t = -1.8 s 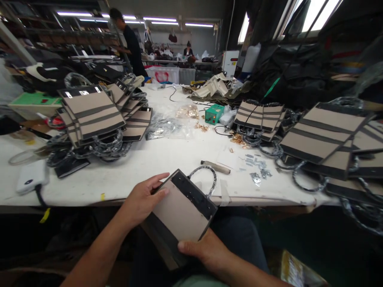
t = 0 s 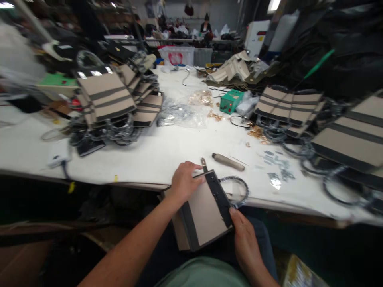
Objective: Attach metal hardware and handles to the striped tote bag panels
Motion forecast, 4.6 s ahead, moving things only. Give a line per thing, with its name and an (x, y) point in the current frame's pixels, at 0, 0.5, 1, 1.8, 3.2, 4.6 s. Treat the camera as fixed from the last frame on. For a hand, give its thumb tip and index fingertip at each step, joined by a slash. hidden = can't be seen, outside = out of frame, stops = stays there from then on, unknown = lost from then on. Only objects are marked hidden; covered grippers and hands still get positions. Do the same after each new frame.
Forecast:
striped tote bag panel with handles: (200, 212) (198, 213) (195, 213) (201, 206) (202, 204) (199, 210)

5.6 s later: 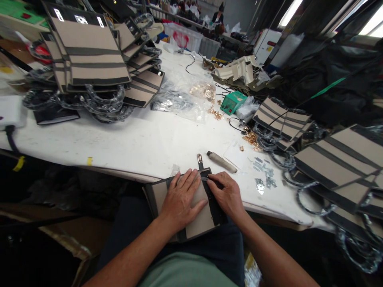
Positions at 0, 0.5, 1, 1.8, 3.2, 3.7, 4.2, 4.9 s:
striped tote bag panel with handles: (186, 205) (186, 205) (186, 207) (187, 206) (194, 217) (191, 218) (188, 219) (192, 209)
hand tool with tape-wrapped handle: (222, 162) (222, 162) (222, 162) (222, 162) (222, 162) (222, 162) (222, 162) (235, 161)
left hand: (205, 199)/(202, 178) (204, 198)/(203, 178) (204, 200)/(202, 178) (203, 178)/(205, 175) (202, 187)/(201, 178) unknown

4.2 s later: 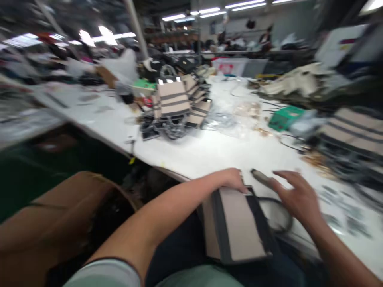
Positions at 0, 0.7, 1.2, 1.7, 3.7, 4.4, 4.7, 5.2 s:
striped tote bag panel with handles: (233, 225) (238, 219) (238, 218) (237, 218) (234, 216) (236, 216) (235, 219) (238, 218)
hand tool with tape-wrapped handle: (264, 179) (287, 179) (273, 177) (269, 181) (258, 182) (262, 181) (263, 185) (281, 176)
right hand: (273, 180)/(273, 175) (307, 166)/(293, 169) (278, 164)/(278, 176) (258, 172)/(262, 182) (247, 177)/(253, 186) (260, 169)/(265, 180) (260, 172)/(265, 182) (269, 172)/(275, 179)

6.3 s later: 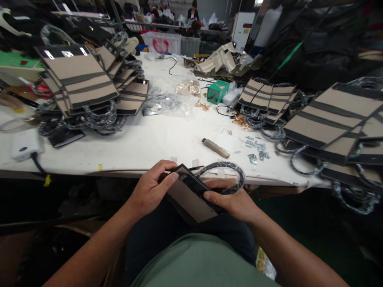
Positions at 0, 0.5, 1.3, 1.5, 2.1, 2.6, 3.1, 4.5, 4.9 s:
striped tote bag panel with handles: (191, 195) (187, 198) (184, 230) (184, 231) (183, 235) (183, 243) (184, 246) (183, 214) (143, 218)
left hand: (177, 175)/(179, 169) (186, 195)/(190, 179) (174, 236)/(176, 239) (174, 241)/(179, 239) (176, 248)/(180, 251) (177, 253)/(178, 256) (178, 258)/(176, 264) (179, 199)/(184, 194) (157, 189)/(171, 185)
right hand: (205, 195)/(199, 194) (200, 206)/(192, 201) (199, 242)/(184, 223) (197, 244)/(182, 227) (195, 245)/(191, 245) (191, 240)/(191, 245) (187, 247)/(186, 251) (209, 218)/(189, 198) (168, 206)/(167, 191)

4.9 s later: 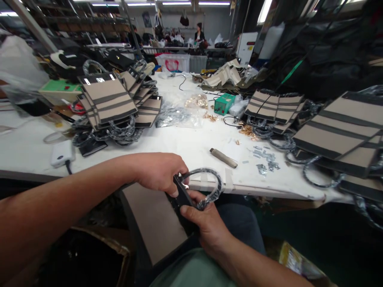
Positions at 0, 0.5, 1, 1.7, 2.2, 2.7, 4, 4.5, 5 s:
striped tote bag panel with handles: (160, 219) (176, 200) (155, 199) (168, 183) (172, 179) (170, 182) stops
left hand: (172, 194)/(184, 191) (191, 163)/(193, 153) (177, 168)/(177, 160) (201, 210)/(207, 179) (194, 198)/(207, 177) (190, 208)/(206, 189) (189, 207)/(204, 187) (191, 205)/(204, 184) (193, 203)/(203, 182)
right hand: (182, 209)/(180, 197) (206, 187)/(204, 179) (202, 191)/(202, 183) (211, 177)/(210, 173) (211, 178)/(206, 171) (208, 189)/(206, 180) (212, 180)/(211, 178) (214, 169)/(213, 166) (212, 156)/(211, 157)

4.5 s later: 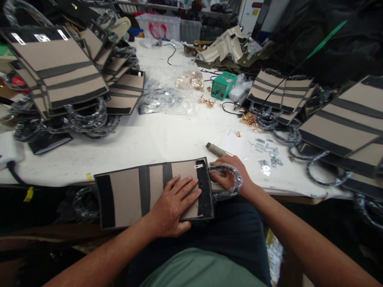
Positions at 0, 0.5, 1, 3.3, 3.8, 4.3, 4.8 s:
striped tote bag panel with handles: (154, 192) (156, 194) (154, 194) (154, 203) (151, 196) stops
left hand: (186, 218)/(201, 192) (189, 216)/(200, 190) (189, 218)/(201, 191) (188, 236)/(199, 204) (194, 224)/(200, 197) (194, 224)/(197, 195) (196, 223)/(199, 194)
right hand: (213, 171)/(211, 167) (210, 155)/(209, 155) (201, 149)/(195, 148) unknown

